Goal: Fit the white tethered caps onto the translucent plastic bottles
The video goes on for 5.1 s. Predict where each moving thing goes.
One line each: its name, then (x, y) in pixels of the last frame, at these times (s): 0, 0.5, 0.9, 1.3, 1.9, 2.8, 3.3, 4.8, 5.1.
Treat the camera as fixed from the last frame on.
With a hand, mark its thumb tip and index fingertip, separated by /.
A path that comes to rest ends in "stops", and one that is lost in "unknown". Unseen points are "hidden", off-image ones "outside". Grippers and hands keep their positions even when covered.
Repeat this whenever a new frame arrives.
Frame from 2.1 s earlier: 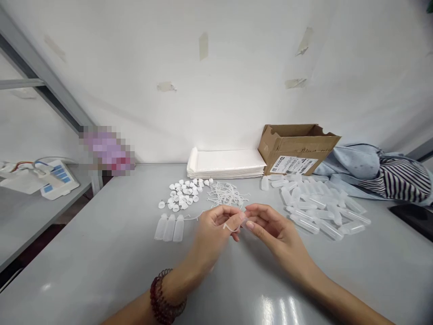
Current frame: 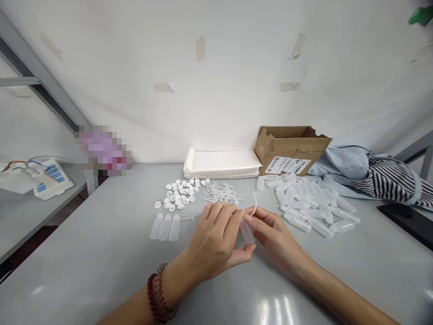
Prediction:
translucent plastic bottle: (247, 232) (245, 231) (246, 232) (246, 232) (242, 230) (183, 231) (177, 229) stops
white plastic cap tether: (255, 204) (253, 204) (251, 205) (252, 205) (253, 211) (194, 218) (188, 220) hidden hidden
translucent bottle with white tether: (156, 227) (156, 227) (156, 227) (156, 227) (156, 227) hidden hidden (155, 230) (145, 228)
translucent bottle with white tether: (165, 228) (165, 228) (165, 228) (165, 228) (165, 228) hidden hidden (162, 230) (156, 230)
translucent bottle with white tether: (175, 228) (175, 228) (175, 228) (175, 228) (175, 228) hidden hidden (167, 231) (163, 230)
left hand: (249, 237)/(247, 214) (250, 238)/(244, 213) (248, 237)/(248, 214) (246, 239)/(246, 215) (241, 239)/(239, 219) (179, 244)/(183, 222) (172, 243)/(178, 222) (169, 250)/(175, 222) (157, 251)/(167, 207)
right hand: (246, 214)/(242, 222) (247, 216)/(242, 219) (247, 214)/(241, 220) (246, 216)/(243, 223) (247, 215)/(250, 225) (202, 216)/(206, 220) (197, 220)/(197, 227) (172, 245)/(173, 223) (171, 247)/(173, 222)

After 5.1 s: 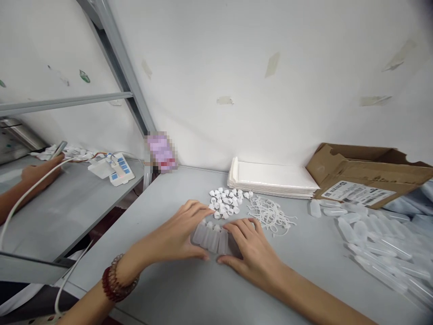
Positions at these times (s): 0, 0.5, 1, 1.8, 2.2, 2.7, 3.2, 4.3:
translucent bottle with white tether: (214, 239) (214, 238) (212, 239) (210, 236) (211, 235) (212, 237) (211, 235) (224, 226)
left hand: (210, 261)/(219, 216) (197, 255)/(205, 217) (202, 247)/(205, 222) (200, 246)/(203, 215) (198, 249)/(204, 222) (201, 251)/(204, 223) (196, 253)/(201, 215) (270, 209)/(274, 209)
right hand: (219, 259)/(221, 232) (220, 265)/(224, 229) (218, 258)/(223, 232) (215, 255)/(221, 229) (215, 256)/(221, 228) (215, 256)/(220, 229) (215, 259)/(223, 228) (348, 229)/(338, 221)

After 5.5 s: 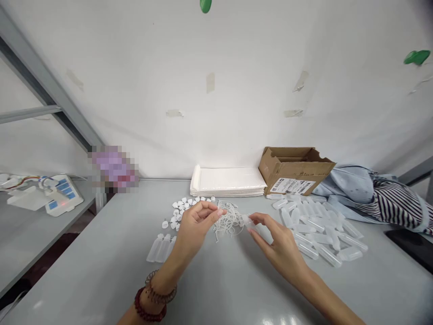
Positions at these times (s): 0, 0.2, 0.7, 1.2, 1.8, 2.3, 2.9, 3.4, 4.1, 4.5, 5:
translucent plastic bottle: (249, 224) (247, 227) (243, 240) (245, 238) (244, 236) (244, 241) (208, 246) (190, 253) (196, 258) (189, 253) (185, 252)
white plastic cap tether: (225, 214) (218, 213) (231, 237) (236, 232) (230, 240) (256, 221) (215, 235) (197, 247) (203, 235) (199, 241) hidden
left hand: (222, 209)/(217, 213) (216, 203)/(213, 208) (229, 219)/(227, 221) (237, 226)/(237, 229) (236, 222)/(244, 236) (252, 267)/(246, 225) (211, 258)/(213, 235) (191, 269)/(191, 240) (194, 264)/(199, 241) (185, 261)/(193, 239) (184, 263)/(190, 243)
right hand: (252, 228)/(250, 219) (250, 233)/(247, 224) (246, 248)/(241, 234) (248, 244)/(242, 231) (248, 245)/(238, 226) (248, 235)/(238, 232) (219, 235)/(218, 228) (198, 250)/(195, 247) (195, 244)/(196, 229) (204, 241)/(197, 242) (203, 239)/(197, 246)

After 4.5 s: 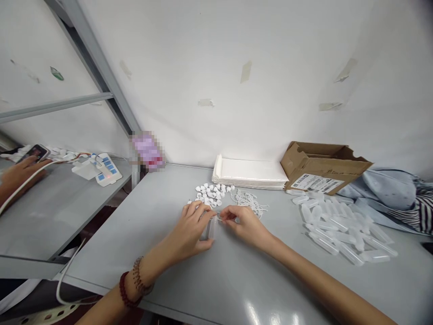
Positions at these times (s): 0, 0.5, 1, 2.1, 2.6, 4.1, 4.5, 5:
translucent plastic bottle: hidden hidden hidden hidden hidden (312, 237) (258, 208) (252, 207)
white plastic cap tether: hidden hidden hidden hidden hidden (249, 215) (252, 194) (246, 191)
left hand: (209, 235)/(216, 218) (208, 236)/(214, 221) (208, 236)/(212, 223) (237, 216)/(239, 213) (235, 211)/(238, 212) (252, 206)/(252, 209) (252, 205)/(252, 205) (247, 203)/(250, 205)
right hand: (226, 221)/(220, 221) (225, 219)/(219, 225) (225, 218)/(218, 224) (301, 212)/(290, 213) (314, 230)/(311, 220) (305, 233)/(301, 235) (258, 207)/(261, 209) (251, 208)/(254, 213)

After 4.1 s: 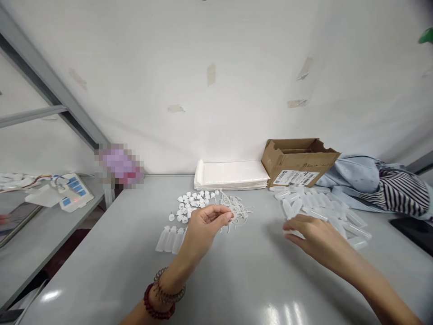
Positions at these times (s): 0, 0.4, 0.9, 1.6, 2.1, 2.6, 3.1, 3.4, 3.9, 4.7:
translucent plastic bottle: (295, 234) (238, 216) (232, 214) (247, 240) (248, 239) (240, 219) (223, 219) (213, 231) (203, 242) (198, 244)
white plastic cap tether: (230, 223) (231, 201) (225, 197) (244, 231) (245, 233) (252, 204) (234, 202) (220, 218) (210, 228) hidden
left hand: (232, 213)/(232, 216) (231, 213)/(232, 212) (226, 211)/(229, 213) (243, 233)/(252, 236) (244, 237)/(252, 234) (237, 235)/(241, 212) (226, 230)/(226, 210) (214, 245)/(215, 221) (205, 255)/(207, 231) (201, 259)/(207, 232)
right hand: (288, 231)/(285, 234) (237, 213)/(241, 215) (231, 215)/(235, 220) (250, 235)/(249, 232) (247, 239)/(246, 234) (236, 222)/(240, 214) (232, 210)/(223, 213) (223, 222)/(219, 226) (214, 231)/(214, 235) (209, 235)/(209, 235)

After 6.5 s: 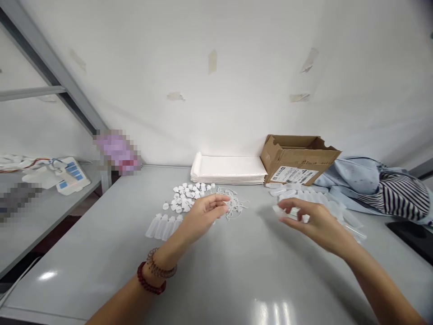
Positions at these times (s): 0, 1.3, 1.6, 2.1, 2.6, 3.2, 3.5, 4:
translucent plastic bottle: (281, 213) (228, 204) (225, 202) (225, 200) (225, 204) (209, 229) (206, 241) (198, 237)
white plastic cap tether: (225, 205) (206, 215) (207, 218) (233, 181) (241, 188) (220, 210) (213, 223) (207, 223)
left hand: (228, 207)/(231, 201) (214, 203)/(213, 204) (217, 203)/(217, 204) (225, 210)/(224, 187) (227, 211)/(226, 189) (205, 237)/(213, 216) (201, 247)/(211, 227) (196, 247)/(205, 228)
right hand: (280, 215)/(277, 209) (227, 207)/(218, 198) (225, 207)/(221, 197) (226, 197)/(220, 194) (227, 199)/(220, 196) (223, 218)/(228, 193) (209, 225)/(203, 213) (208, 224)/(205, 230)

